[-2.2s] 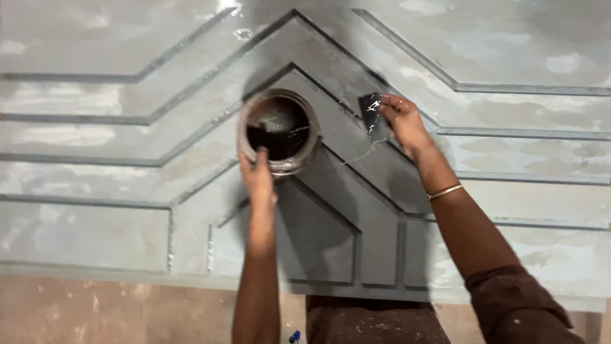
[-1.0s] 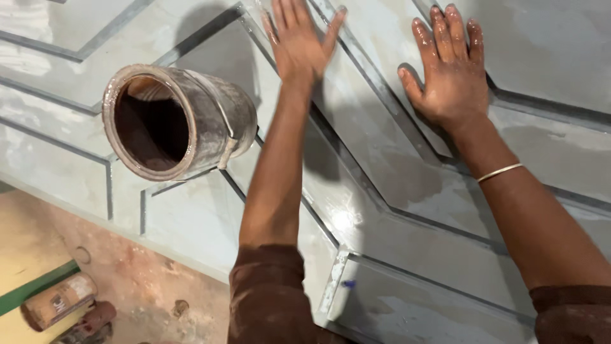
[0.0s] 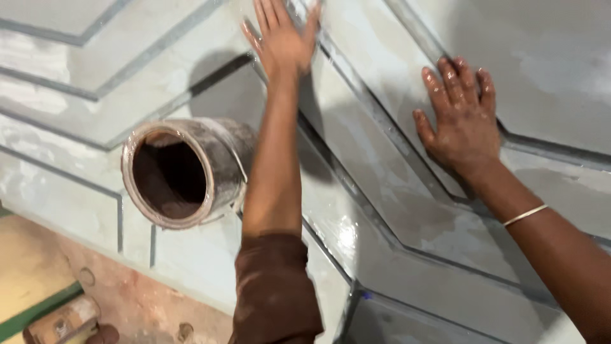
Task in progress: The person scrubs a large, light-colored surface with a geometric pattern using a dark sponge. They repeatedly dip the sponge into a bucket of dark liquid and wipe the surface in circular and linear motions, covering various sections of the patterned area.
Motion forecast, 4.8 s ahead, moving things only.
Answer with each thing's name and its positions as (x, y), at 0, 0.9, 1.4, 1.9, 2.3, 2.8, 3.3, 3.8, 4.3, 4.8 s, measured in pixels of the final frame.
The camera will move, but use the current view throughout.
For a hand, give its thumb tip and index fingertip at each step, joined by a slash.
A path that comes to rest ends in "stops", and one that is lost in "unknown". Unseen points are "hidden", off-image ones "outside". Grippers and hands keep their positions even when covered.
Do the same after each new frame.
dark scrubbing sponge: hidden hidden hidden hidden hidden hidden (463, 226) (404, 196) hidden hidden
right hand: (420, 113)/(430, 71) (423, 112)/(435, 75) (423, 110)/(434, 74) (421, 115)/(433, 77) (431, 113)/(439, 81) (437, 112)/(443, 103) (483, 155)/(479, 148) (412, 212)/(415, 184) (317, 136)/(342, 86) (318, 120)/(342, 77)

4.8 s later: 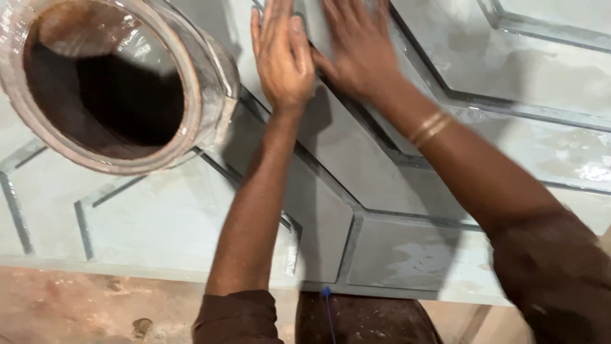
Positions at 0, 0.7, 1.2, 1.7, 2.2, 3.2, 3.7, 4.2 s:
left hand: (301, 18)/outside (308, 18)/outside (271, 10)/outside (263, 18)/outside (268, 8)/outside outside outside outside
right hand: (313, 58)/(331, 4) (358, 124)/(372, 63) (339, 118)/(334, 63) (297, 114)/(276, 57) (327, 99)/(314, 51) outside unknown

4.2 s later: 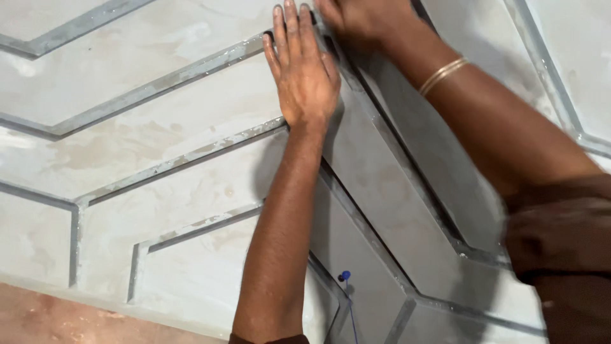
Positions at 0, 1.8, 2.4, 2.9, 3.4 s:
left hand: (320, 60)/(299, 15) outside (321, 13)/outside (366, 69)/(338, 31) (352, 86)/(342, 56)

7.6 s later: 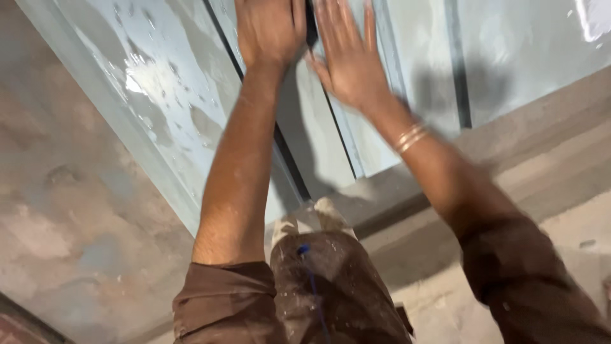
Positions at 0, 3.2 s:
dark scrubbing sponge: (310, 24) (293, 99)
left hand: outside/(294, 6) outside/(215, 10)
right hand: (313, 68)/(326, 16) (298, 160)/(281, 104)

